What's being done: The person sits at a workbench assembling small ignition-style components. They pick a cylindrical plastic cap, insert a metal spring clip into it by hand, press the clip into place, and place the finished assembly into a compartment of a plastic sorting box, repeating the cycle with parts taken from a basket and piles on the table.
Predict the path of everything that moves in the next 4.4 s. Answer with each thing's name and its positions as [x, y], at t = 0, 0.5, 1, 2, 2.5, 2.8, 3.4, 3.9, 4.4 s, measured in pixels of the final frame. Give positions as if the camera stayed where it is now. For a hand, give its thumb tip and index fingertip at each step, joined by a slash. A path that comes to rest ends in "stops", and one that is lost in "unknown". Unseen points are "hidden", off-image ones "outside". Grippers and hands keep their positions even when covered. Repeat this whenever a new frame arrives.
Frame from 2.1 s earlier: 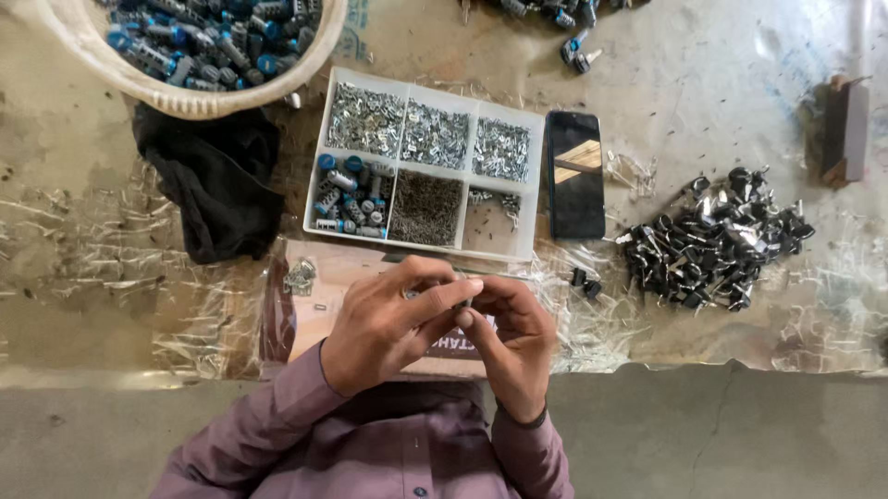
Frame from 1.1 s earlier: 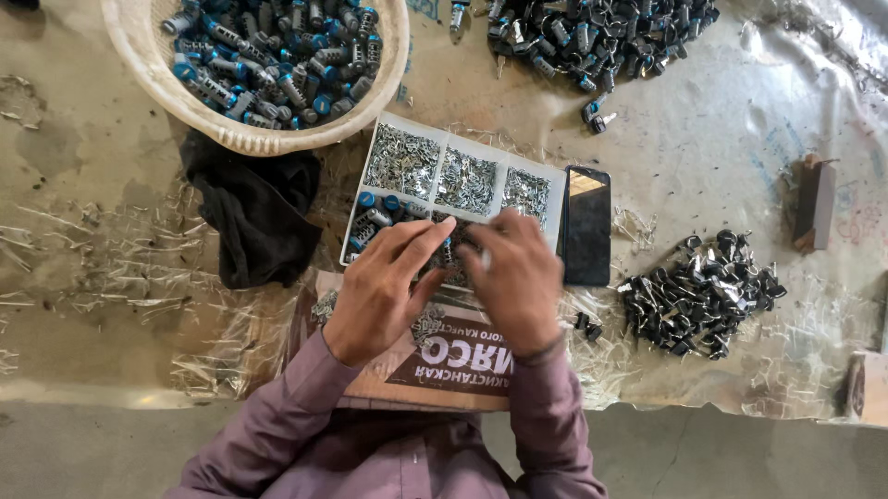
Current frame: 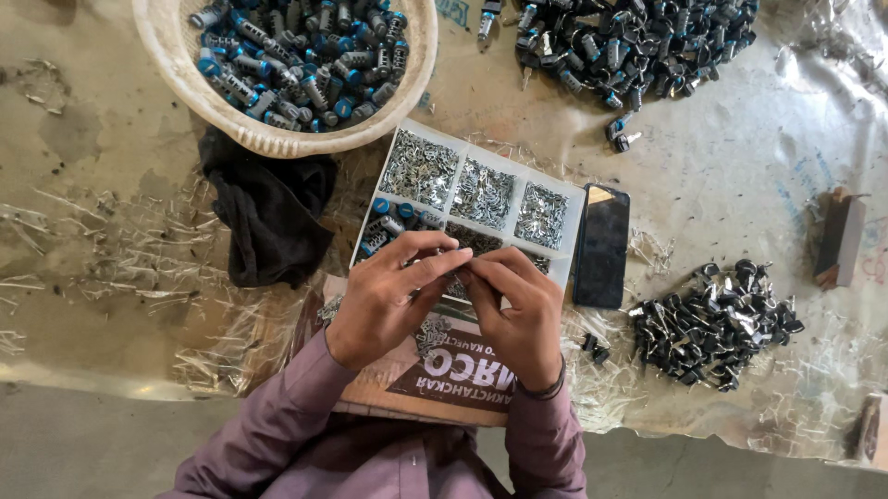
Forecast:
left hand: [446, 280]/[465, 251] [448, 287]/[478, 259] [455, 290]/[467, 252] [453, 292]/[472, 258] [456, 294]/[456, 254] [458, 296]/[458, 256] [455, 301]/[458, 262] stops
right hand: [466, 274]/[468, 262] [474, 277]/[479, 268] [480, 278]/[480, 273] [476, 284]/[480, 274] [478, 282]/[483, 271] [476, 280]/[484, 269] [476, 286]/[489, 268] [494, 270]/[488, 286] [481, 276]/[476, 284]

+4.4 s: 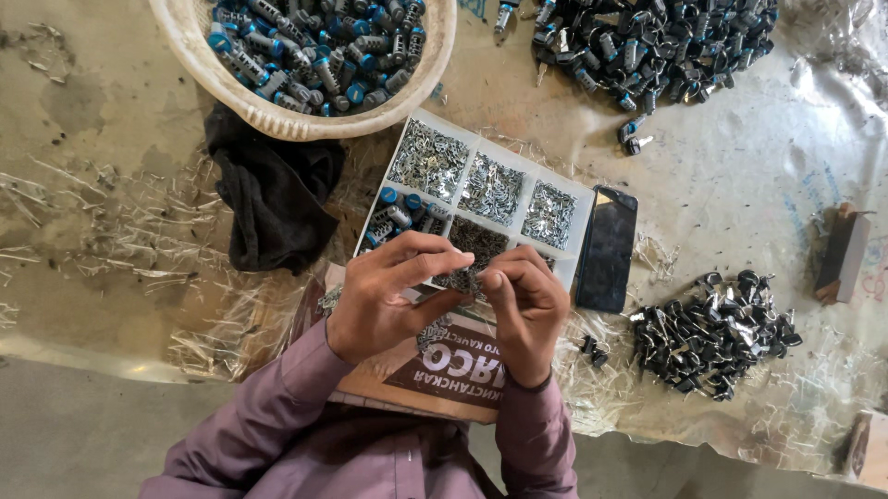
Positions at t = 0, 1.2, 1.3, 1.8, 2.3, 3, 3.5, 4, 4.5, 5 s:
grey lock cylinder with blue cap: [462, 279] [433, 283] [434, 284] [434, 288] [449, 281] [437, 282] [436, 279] [444, 276] [441, 279] [439, 284]
left hand: [464, 299]/[467, 255] [440, 303]/[442, 260] [439, 304]/[444, 260] [443, 307]/[445, 266] [453, 294]/[454, 261] [447, 291]/[454, 257] [442, 287]/[454, 253] [449, 289]/[453, 252] [446, 290]/[455, 254] [445, 293]/[456, 260]
right hand: [489, 272]/[484, 280] [466, 260]/[470, 250] [469, 257]/[473, 247] [473, 254]/[479, 242] [476, 265]/[472, 267] [457, 271]/[463, 267] [454, 271]/[463, 261] [468, 267]/[468, 270] [461, 270]/[467, 267] [463, 273]/[469, 268]

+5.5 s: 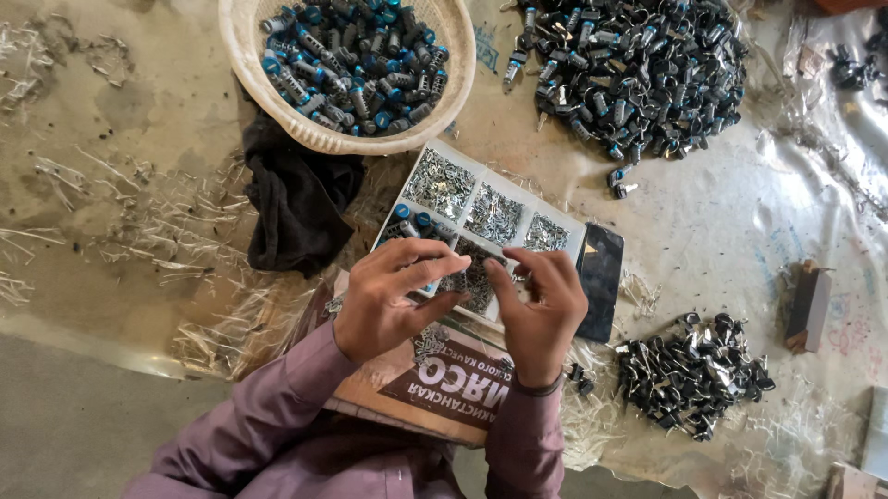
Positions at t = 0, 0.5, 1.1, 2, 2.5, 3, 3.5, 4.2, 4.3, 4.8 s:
grey lock cylinder with blue cap: [457, 280] [461, 276] [459, 275] [457, 282] [457, 276] [455, 276] [449, 279] [461, 277] [464, 282] [493, 284]
left hand: [461, 296]/[464, 259] [460, 294]/[461, 257] [462, 292]/[462, 256] [459, 294]/[468, 263] [455, 293]/[460, 256] [455, 288]/[456, 256] [447, 287]/[452, 258] [462, 291]/[464, 257] [466, 294]/[476, 261] [489, 293]/[505, 267]
right hand: [493, 267]/[507, 254] [495, 261]/[500, 248] [486, 265]/[490, 269] [474, 276]/[479, 277] [480, 284]/[478, 276] [479, 284]/[494, 269] [473, 280]/[490, 268] [482, 281]/[492, 257] [467, 285]/[479, 255] [502, 299]/[514, 256]

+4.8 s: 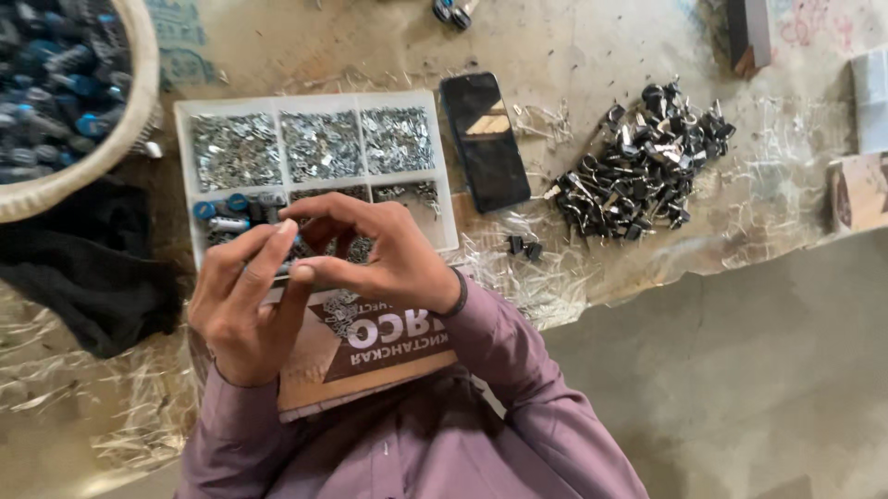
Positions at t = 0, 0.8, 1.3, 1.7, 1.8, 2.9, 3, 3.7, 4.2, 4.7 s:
grey lock cylinder with blue cap: [297, 249] [234, 410] [332, 406] [339, 418] [335, 417] [330, 415] [327, 412] [319, 404] [320, 409] [345, 406]
left hand: [310, 257]/[288, 227] [264, 406]/[208, 402] [346, 423]/[320, 393] [349, 441]/[328, 401] [347, 440]/[324, 403] [342, 432]/[322, 396] [340, 434]/[319, 395] [331, 421]/[306, 388] [334, 425]/[308, 391] [354, 422]/[334, 390]
right hand: [302, 267]/[289, 209] [337, 414]/[343, 344] [400, 401]/[400, 398] [374, 414]/[376, 404] [383, 394]/[385, 383] [367, 387]/[372, 369] [371, 372]/[375, 357] [351, 370]/[344, 341] [372, 412]/[373, 405] [387, 394]/[387, 383]

